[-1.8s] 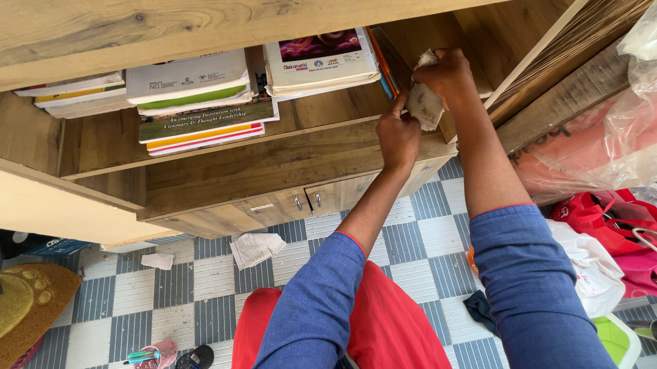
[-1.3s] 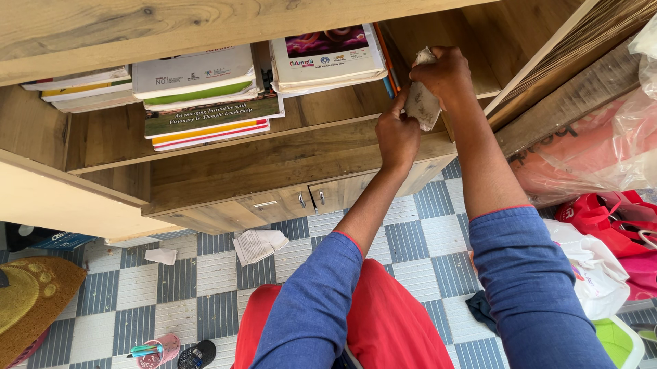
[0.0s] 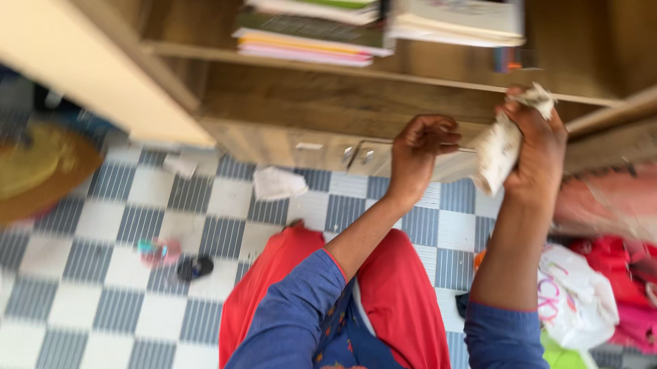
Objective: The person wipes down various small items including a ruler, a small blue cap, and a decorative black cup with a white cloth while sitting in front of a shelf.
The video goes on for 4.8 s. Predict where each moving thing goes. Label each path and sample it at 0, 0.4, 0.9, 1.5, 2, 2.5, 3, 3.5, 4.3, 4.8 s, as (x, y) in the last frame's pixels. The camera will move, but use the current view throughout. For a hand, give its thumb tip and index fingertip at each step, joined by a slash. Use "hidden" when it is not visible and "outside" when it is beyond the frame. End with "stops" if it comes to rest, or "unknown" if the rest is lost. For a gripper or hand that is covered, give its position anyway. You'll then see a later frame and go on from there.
white cloth: (503, 144) (378, 177) (231, 236) (184, 291) (193, 300) (191, 318) (192, 318) (196, 307) (178, 288) (244, 284)
clear plastic ruler: hidden hidden (133, 317) (133, 317) (133, 317) (150, 310) (166, 302) (173, 297) (118, 238) (185, 180)
left hand: (440, 130)/(450, 124) (334, 153)/(341, 152) (204, 215)/(214, 210) (174, 290)/(175, 286) (143, 310)/(124, 323) (146, 316)/(144, 317) (168, 314)/(165, 317) (186, 303)/(183, 306) (151, 267)/(134, 259) (209, 244)/(190, 223)
right hand: (512, 105)/(521, 92) (366, 149)/(367, 137) (204, 224)/(204, 213) (161, 299)/(160, 290) (174, 306)/(173, 298) (170, 319)/(169, 309) (170, 319)/(168, 311) (176, 309)/(173, 306) (153, 277)/(142, 260) (218, 262)/(207, 234)

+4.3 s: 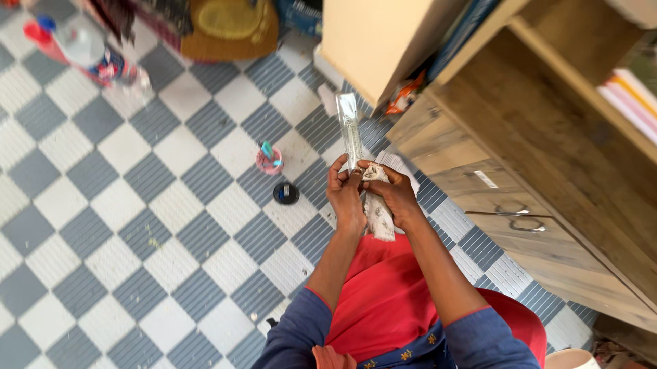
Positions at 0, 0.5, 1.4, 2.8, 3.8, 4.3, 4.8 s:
white cloth: (377, 207) (500, 259) (616, 298) outside (624, 326) (615, 320) (590, 320)
clear plastic ruler: (350, 131) (519, 137) outside outside outside outside (652, 227)
left hand: (358, 173)/(347, 157) (487, 202)/(487, 174) (589, 247)/(606, 222) outside outside outside outside
right hand: (366, 185)/(362, 164) (501, 226)/(506, 197) (655, 275)/outside outside (648, 293)/(643, 280) (651, 290)/(644, 277) (620, 293)/(619, 281)

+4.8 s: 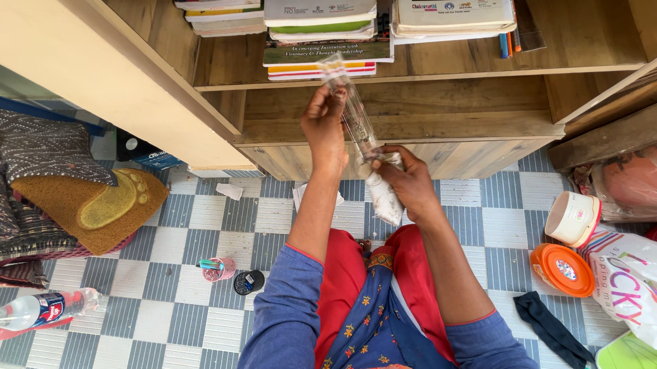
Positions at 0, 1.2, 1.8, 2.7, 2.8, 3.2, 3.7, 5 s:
white cloth: (383, 193) (417, 155) (410, 160) (414, 175) (414, 176) (416, 170) (409, 155) (413, 157)
clear plastic ruler: (351, 111) (383, 145) (359, 135) (358, 141) (356, 139) (352, 136) (359, 139) (398, 140)
left hand: (343, 92)/(341, 82) (386, 149)/(381, 114) (339, 128)/(340, 125) (340, 124)/(342, 120) (337, 123)/(339, 119) (331, 125)/(333, 122) (339, 136)/(336, 133) (368, 161)/(365, 156)
right hand: (375, 162)/(375, 154) (400, 143)/(405, 114) (404, 140)/(410, 118) (391, 163)/(389, 136) (396, 161)/(393, 135) (404, 156)/(405, 129) (402, 138)/(412, 115) (420, 128)/(427, 120)

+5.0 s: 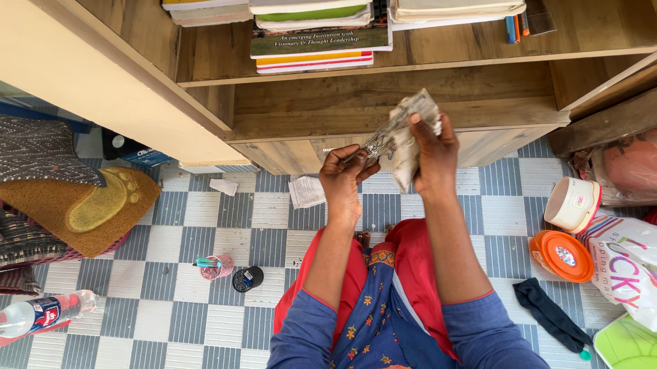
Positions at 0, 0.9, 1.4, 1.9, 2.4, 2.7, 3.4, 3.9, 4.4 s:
white cloth: (408, 149) (390, 169) (385, 179) (385, 183) (406, 183) (439, 170) (568, 70) (557, 33) (554, 26)
clear plastic ruler: (391, 131) (397, 109) (385, 107) (384, 104) (414, 94) (464, 76) outside outside outside
left hand: (361, 154)/(358, 149) (374, 153)/(370, 150) (366, 147)/(364, 146) (368, 146)/(365, 145) (395, 142)/(387, 138) (431, 130)/(426, 120) (541, 54)/(535, 43) (528, 33)/(526, 5) (531, 35)/(536, 6)
right hand: (414, 118)/(421, 109) (386, 139)/(394, 122) (378, 156)/(387, 136) (380, 155)/(386, 139) (405, 151)/(410, 143) (443, 136)/(451, 127) (571, 43)/(587, 25) (558, 1)/outside outside

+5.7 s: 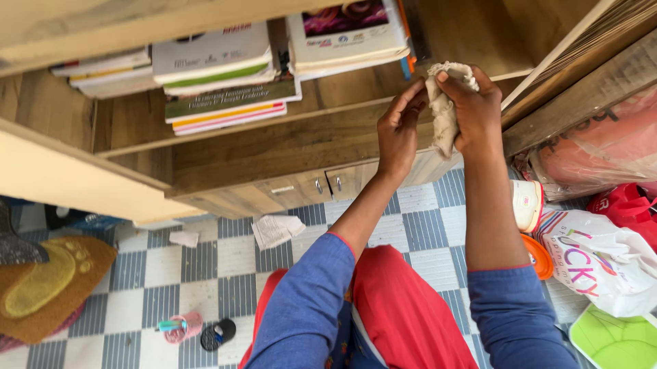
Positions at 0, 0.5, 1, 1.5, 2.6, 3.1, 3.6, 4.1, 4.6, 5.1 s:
white cloth: (445, 108) (327, 195) (199, 275) (201, 307) (208, 314) (210, 313) (209, 312) (208, 317) hidden hidden
decorative black cup: (218, 334) (218, 334) (218, 334) (218, 334) (218, 334) (216, 323) (221, 316) (219, 302) (226, 303) (232, 308)
left hand: (416, 107)/(421, 79) (316, 195)/(314, 179) (218, 251)/(212, 241) (223, 298)/(220, 295) (229, 330)/(214, 326) (210, 336)/(205, 339) (206, 336)/(207, 333) (206, 322)/(193, 328) (222, 319)/(200, 323) (225, 325)/(206, 325)
right hand: (441, 75)/(447, 72) (310, 173)/(313, 164) (183, 280)/(175, 257) (188, 320)/(182, 313) (199, 327)/(194, 322) (201, 325)/(196, 319) (200, 323)/(192, 320) (209, 312)/(196, 317) (235, 304)/(235, 303) (245, 309)/(248, 306)

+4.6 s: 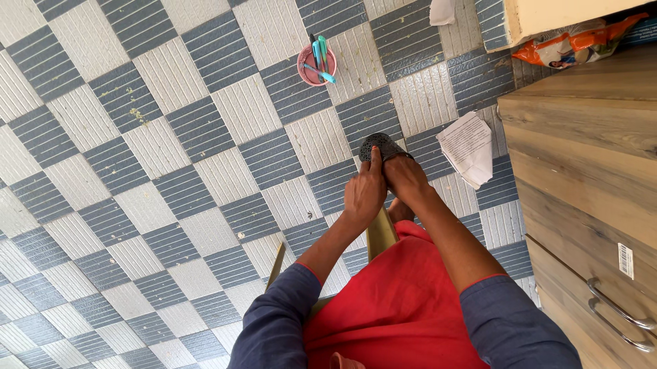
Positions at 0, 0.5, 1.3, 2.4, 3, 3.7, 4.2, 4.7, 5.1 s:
white cloth: hidden hidden hidden (435, 222) (455, 219) (487, 187) (518, 189) (527, 199) (526, 203)
decorative black cup: (382, 150) (374, 157) (392, 169) (413, 205) (438, 204) (523, 151) (566, 163) (569, 180) (554, 192)
left hand: (381, 178)/(372, 147) (373, 183)/(367, 152) (380, 181)/(380, 161) (402, 199)/(403, 210) (432, 189)/(427, 201) (487, 138)/(486, 132) (524, 141)/(521, 133) (532, 153)/(530, 143) (534, 157)/(522, 155)
right hand: (389, 174)/(389, 172) (380, 182)/(381, 182) (385, 183)/(386, 181) (415, 214)/(415, 214) (435, 208)/(435, 208) (466, 149)/(467, 145) (505, 155)/(494, 141) (512, 173)/(502, 163) (519, 171)/(507, 158)

